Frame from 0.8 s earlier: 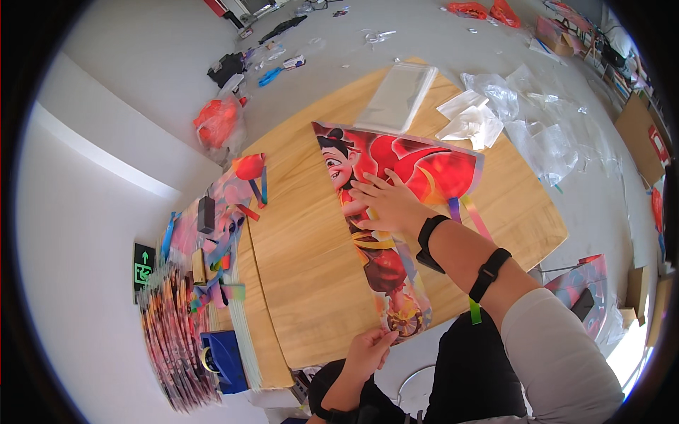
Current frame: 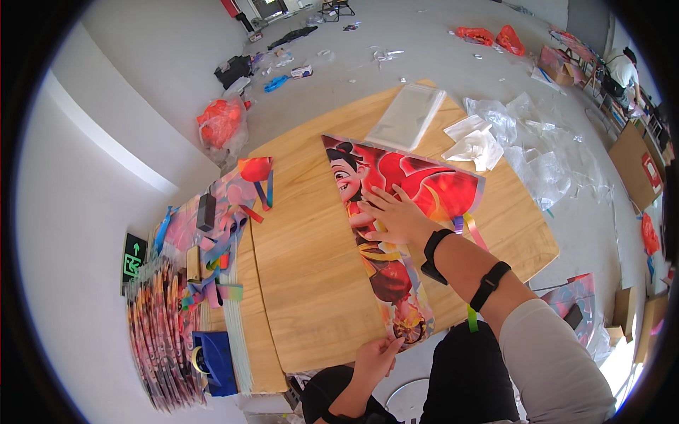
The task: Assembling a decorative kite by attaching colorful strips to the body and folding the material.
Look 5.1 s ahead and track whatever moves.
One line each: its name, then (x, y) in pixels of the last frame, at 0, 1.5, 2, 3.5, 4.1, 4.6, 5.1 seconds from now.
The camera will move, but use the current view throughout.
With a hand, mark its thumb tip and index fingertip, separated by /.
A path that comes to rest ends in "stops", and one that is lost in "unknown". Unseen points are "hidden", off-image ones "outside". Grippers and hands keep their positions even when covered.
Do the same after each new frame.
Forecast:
red cartoon-print kite with ribbon tails: (384, 207) (380, 206) (351, 223) (352, 231) (348, 228) (353, 227) (351, 220)
left hand: (401, 340)/(399, 356) (343, 207)/(336, 219) (319, 230)/(313, 242) (370, 285)/(352, 254) (318, 231)/(305, 231) (323, 228)/(314, 236) (330, 227)/(312, 211)
right hand: (370, 235)/(363, 203) (365, 240)/(358, 205) (338, 257)/(331, 221) (394, 221)/(400, 189) (391, 222)/(398, 191) (403, 211)/(402, 190) (394, 208)/(398, 183)

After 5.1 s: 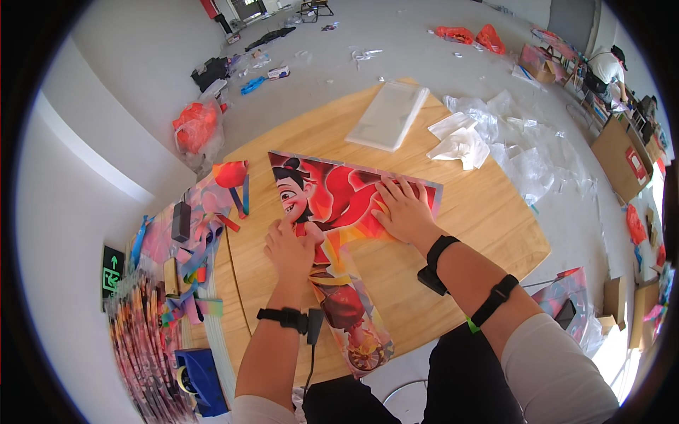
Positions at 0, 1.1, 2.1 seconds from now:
left hand: (311, 234)/(291, 217) (360, 377)/(371, 345) (346, 269)/(327, 237)

